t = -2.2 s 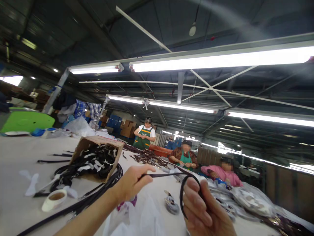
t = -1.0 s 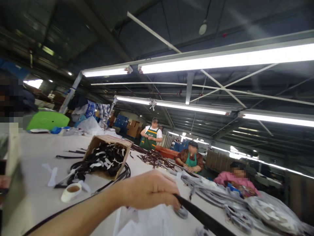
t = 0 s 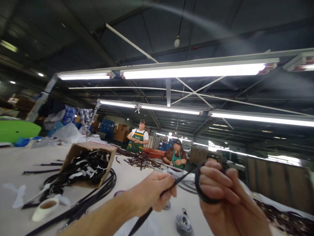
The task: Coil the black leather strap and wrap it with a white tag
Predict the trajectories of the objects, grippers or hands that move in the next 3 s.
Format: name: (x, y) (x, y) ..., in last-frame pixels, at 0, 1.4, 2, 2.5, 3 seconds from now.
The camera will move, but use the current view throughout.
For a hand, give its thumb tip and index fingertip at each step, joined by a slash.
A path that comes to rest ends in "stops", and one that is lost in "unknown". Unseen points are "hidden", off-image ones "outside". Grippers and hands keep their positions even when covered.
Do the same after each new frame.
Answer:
black leather strap: (205, 182) (181, 177) (152, 192) outside (164, 200)
left hand: (178, 174)/(174, 194) (155, 184)/(157, 187) (142, 215)/(136, 234) outside (156, 202)/(161, 211)
right hand: (229, 174)/(214, 171) (195, 166)/(185, 170) (151, 200)/(146, 197) unknown

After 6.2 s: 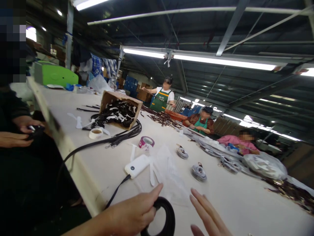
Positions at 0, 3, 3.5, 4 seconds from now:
black leather strap: (161, 218) hidden (120, 183) (121, 178)
right hand: (185, 220)/(182, 195) (151, 175)/(153, 174) (148, 176)/(150, 181) (149, 172)/(150, 174)

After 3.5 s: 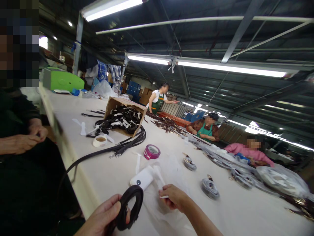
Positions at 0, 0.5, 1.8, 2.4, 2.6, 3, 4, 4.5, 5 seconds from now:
black leather strap: (130, 206) (131, 200) (150, 186) (175, 210) (179, 212) (184, 212) (183, 222) (180, 219) (182, 220)
white tag strip: (163, 195) (163, 195) hidden (178, 205) (184, 208) (190, 204) (187, 214) (183, 214) outside
left hand: (124, 198)/(128, 206) (127, 192)/(130, 203) (149, 191)/(147, 197) (171, 220)/(172, 217) (174, 217)/(172, 203) (182, 218)/(169, 185) (188, 231)/(181, 212) (185, 224)/(177, 219) (180, 228)/(181, 226)
right hand: (157, 192)/(159, 198) (157, 187)/(159, 190) unknown

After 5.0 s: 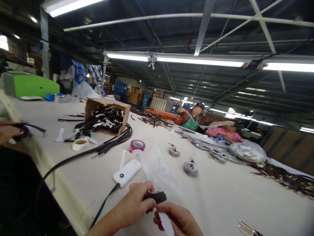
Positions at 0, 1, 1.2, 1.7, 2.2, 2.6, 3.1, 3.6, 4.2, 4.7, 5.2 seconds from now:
black leather strap: (155, 198) (162, 205) (162, 205) (160, 203) (159, 206) (157, 209) stops
white tag strip: (165, 223) (165, 214) (164, 211) (164, 216) (162, 218) (161, 219) stops
left hand: (152, 205)/(153, 204) (156, 216)/(161, 214) (156, 215)/(160, 214) (155, 216)/(163, 216) (153, 221)/(161, 224) (151, 227)/(161, 223) (153, 231)/(160, 232) (152, 232)/(160, 234) (152, 230)/(163, 212) (151, 226)/(161, 211) (153, 225)/(163, 212)

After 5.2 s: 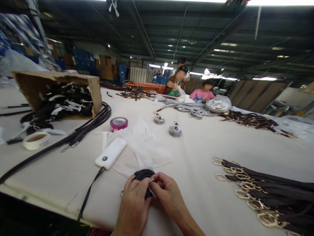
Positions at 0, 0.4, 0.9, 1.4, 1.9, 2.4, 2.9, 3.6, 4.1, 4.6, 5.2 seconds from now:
left hand: (144, 193)/(152, 179) (144, 193)/(153, 187) (144, 195)/(153, 187) (146, 196)/(154, 187) (143, 194)/(150, 183) (144, 196)/(151, 184) (146, 196)/(153, 188) (145, 195)/(151, 187) (145, 196)/(151, 187) (144, 195)/(150, 184) (150, 187)/(155, 187)
right hand: (150, 182)/(149, 185) (151, 183)/(152, 184) (149, 183)/(153, 185) (152, 183)/(154, 186) (152, 185)/(150, 180) (151, 184)/(151, 180) (149, 181)/(150, 185) (159, 190)/(157, 186) (155, 184)/(151, 178) (148, 180)/(147, 186) (146, 161)/(151, 172)

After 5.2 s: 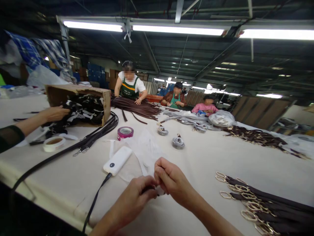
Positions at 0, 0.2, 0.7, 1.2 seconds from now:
black leather strap: (151, 190) (156, 185) (160, 186) (169, 207)
white tag strip: (159, 189) (158, 177) (159, 161) (163, 191)
left hand: (155, 193)/(159, 194) (156, 183)/(159, 182) (162, 176)/(162, 179) (173, 197)/(162, 214)
right hand: (153, 166)/(157, 178) (156, 151)/(159, 163) (161, 138)/(160, 151) (151, 154)/(147, 157)

